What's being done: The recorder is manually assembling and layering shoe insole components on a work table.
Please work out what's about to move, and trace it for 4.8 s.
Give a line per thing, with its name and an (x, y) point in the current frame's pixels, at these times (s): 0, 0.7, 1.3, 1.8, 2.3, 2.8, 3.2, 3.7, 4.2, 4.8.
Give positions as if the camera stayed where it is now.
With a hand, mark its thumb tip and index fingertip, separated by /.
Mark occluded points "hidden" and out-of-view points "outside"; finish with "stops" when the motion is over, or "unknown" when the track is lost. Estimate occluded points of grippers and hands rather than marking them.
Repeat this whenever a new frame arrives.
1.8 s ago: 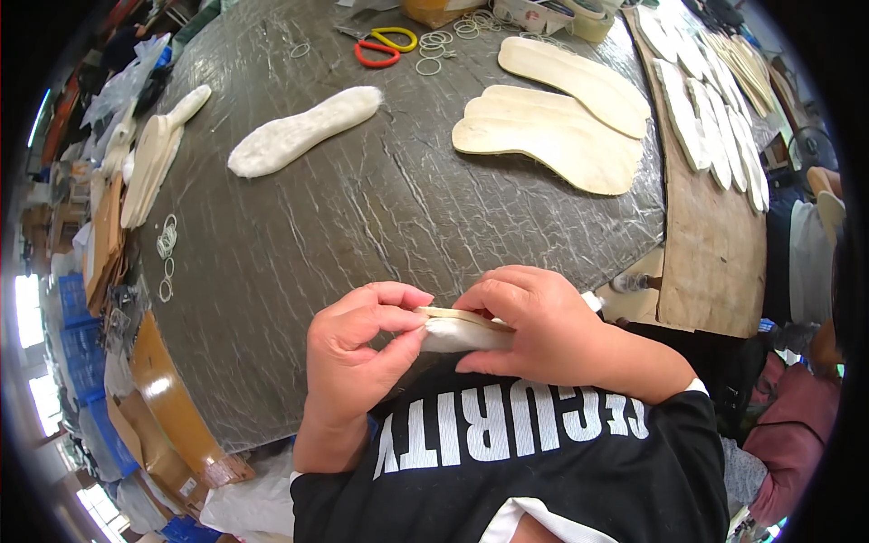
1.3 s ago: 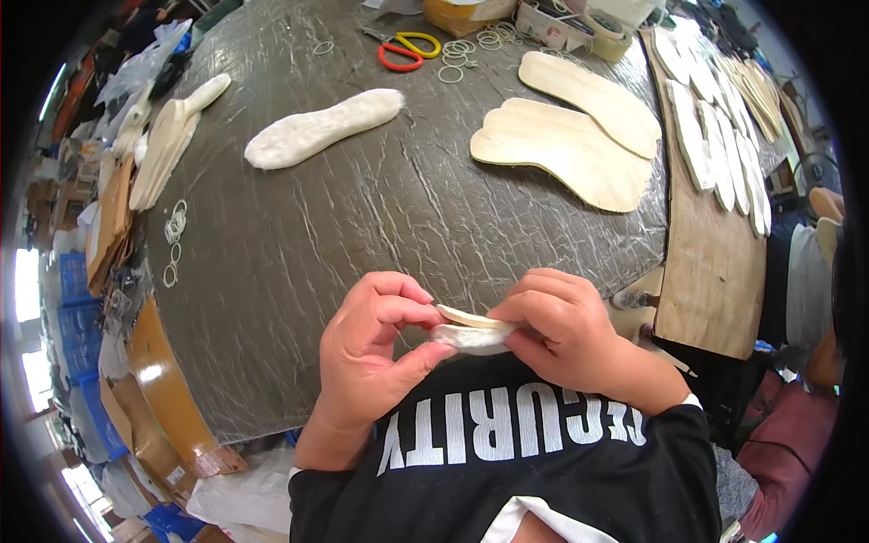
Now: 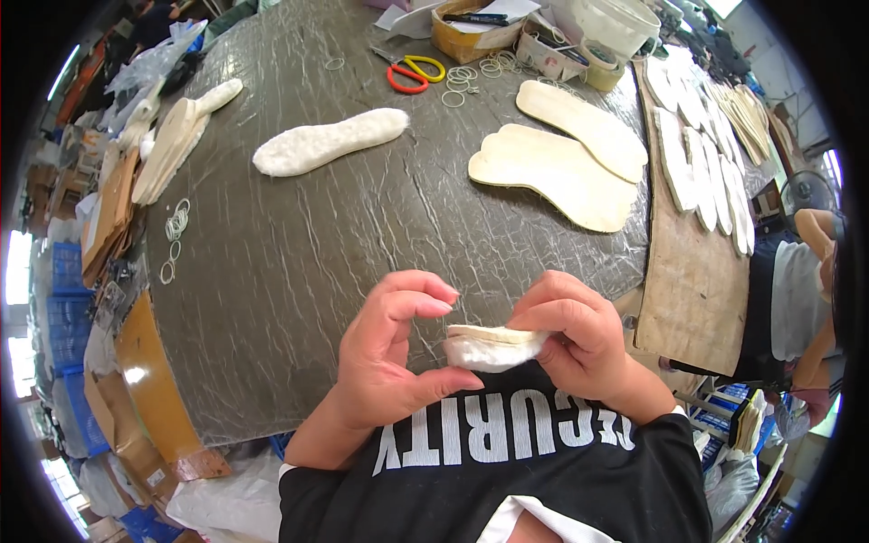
beige insole with white fleece layer: (494, 348) (570, 319) (539, 277) (485, 244) (504, 260) (588, 293) (589, 271) (602, 203) (504, 268) (490, 297)
left hand: (473, 360)/(440, 310) (544, 334)/(538, 296) (531, 324)/(512, 215) (509, 263)/(476, 222) (457, 234)/(420, 198) (569, 288)/(575, 266) (586, 243)/(577, 238) (534, 219)/(536, 190) (450, 221)/(453, 189) (503, 289)/(483, 169)
right hand: (529, 342)/(517, 328) (581, 329)/(572, 286) (631, 231)/(605, 214) (570, 243)/(525, 177) (540, 277)/(472, 217) (634, 250)/(560, 237) (668, 261)/(646, 233) (669, 217)/(654, 192) (506, 241)/(502, 222) (479, 255)/(494, 245)

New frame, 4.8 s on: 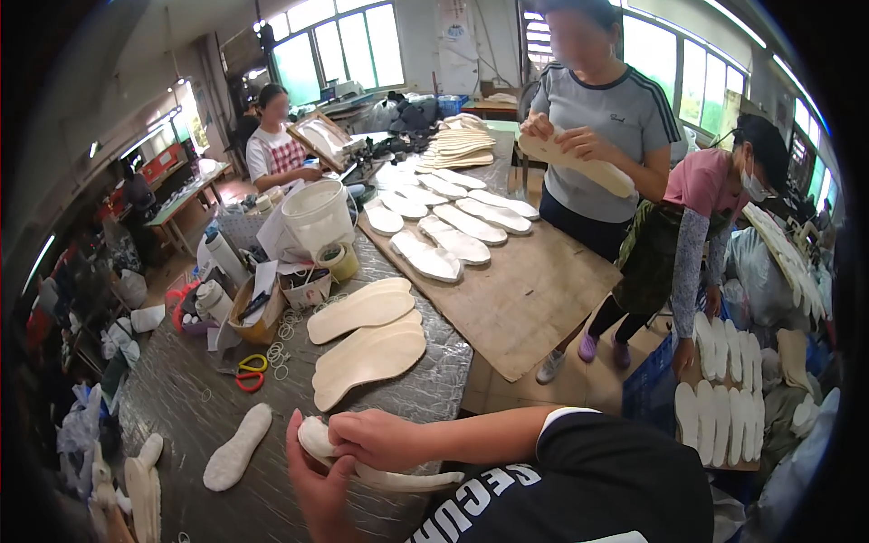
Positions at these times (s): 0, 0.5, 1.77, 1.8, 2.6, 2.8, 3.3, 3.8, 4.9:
beige insole with white fleece layer: (364, 470) (380, 449) (362, 493) (364, 495) (395, 461) (390, 461) (385, 462) (393, 489) (401, 494)
left hand: (351, 461)/(297, 415) (355, 423)/(319, 397) outside outside (402, 527)/(379, 517) (398, 517)/(388, 523) (390, 522)/(377, 521) (382, 529)/(366, 517) (395, 534)/(393, 511)
right hand: (338, 456)/(339, 444) (354, 421)/(357, 408) (393, 471)/(352, 440) (397, 472)/(356, 443) (416, 514)/(398, 510) (417, 504)/(408, 493) (387, 434)/(369, 432) (395, 449)/(376, 437) (405, 469)/(388, 465)

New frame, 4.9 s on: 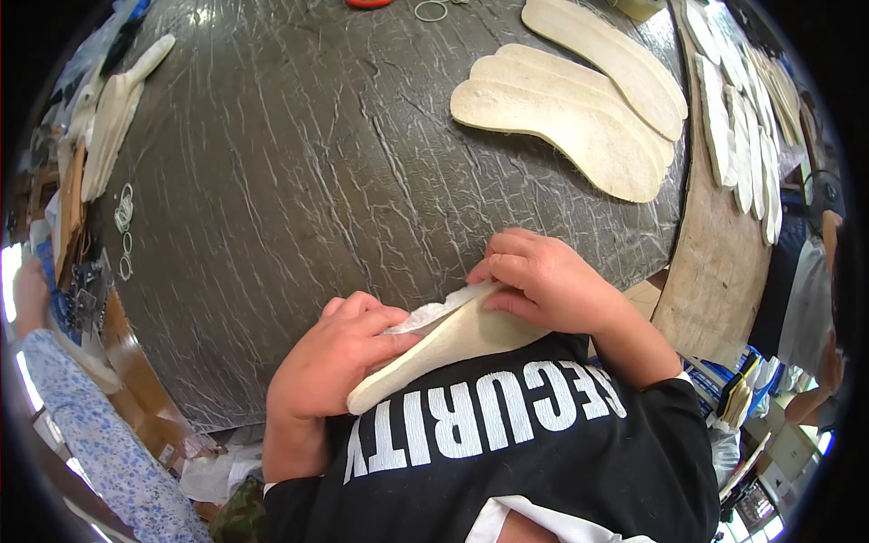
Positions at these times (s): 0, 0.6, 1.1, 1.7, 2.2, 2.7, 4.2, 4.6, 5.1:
beige insole with white fleece layer: (455, 335) (458, 335) (453, 336) (452, 337) (448, 339) (444, 336) (441, 321) (447, 301) (472, 307)
left hand: (398, 377)/(423, 342) (397, 371)/(425, 347) (397, 371)/(424, 347) (401, 377)/(432, 351) (388, 375)/(402, 323) (391, 377)/(397, 336) (373, 312)/(370, 287) (355, 311)/(360, 249) (386, 313)/(363, 265)
right hand: (492, 306)/(480, 279) (493, 318)/(486, 296) (475, 348)/(467, 310) (466, 353)/(463, 315) (472, 339)/(470, 315) (450, 345)/(448, 301) (440, 324)/(453, 297) (452, 304)/(467, 279) (442, 282)/(434, 264)

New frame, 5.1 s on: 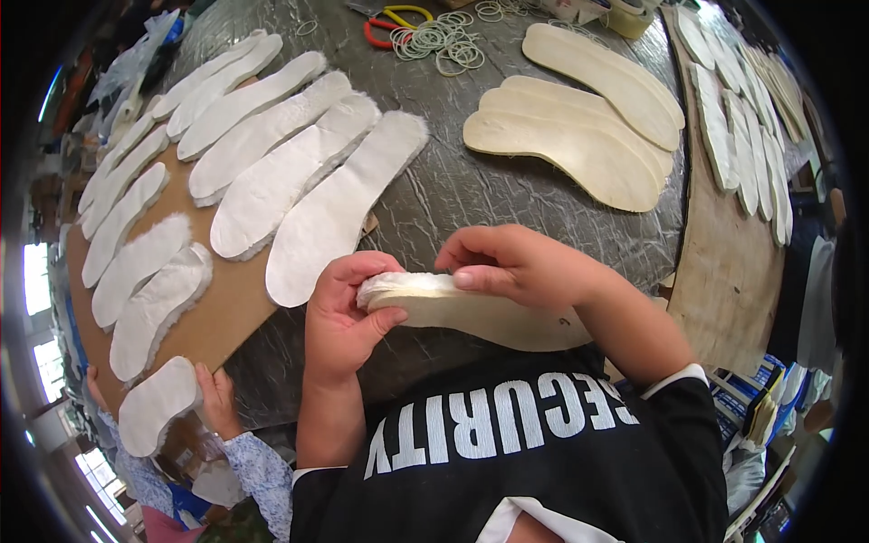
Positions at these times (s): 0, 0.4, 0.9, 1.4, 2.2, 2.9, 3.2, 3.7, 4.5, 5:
beige insole with white fleece layer: (482, 310) (491, 319) (495, 314) (498, 323) (478, 301) (476, 311) (476, 293) (487, 261) (486, 295) (503, 299)
left hand: (406, 315)/(385, 271) (420, 325)/(415, 307) (408, 296)/(403, 291) (407, 294)/(398, 282) (398, 261)/(395, 238) (454, 338)/(435, 267) (416, 299)/(371, 243) (398, 189)/(393, 189) (428, 285)/(436, 263) (477, 332)/(464, 259)
right hand: (455, 287)/(449, 274) (437, 291)/(443, 298) (436, 268)/(445, 283) (457, 334)/(446, 293) (459, 292)/(445, 259) (494, 367)/(475, 277) (500, 347)/(481, 276) (531, 329)/(512, 230) (536, 365)/(490, 287) (501, 340)/(488, 266)

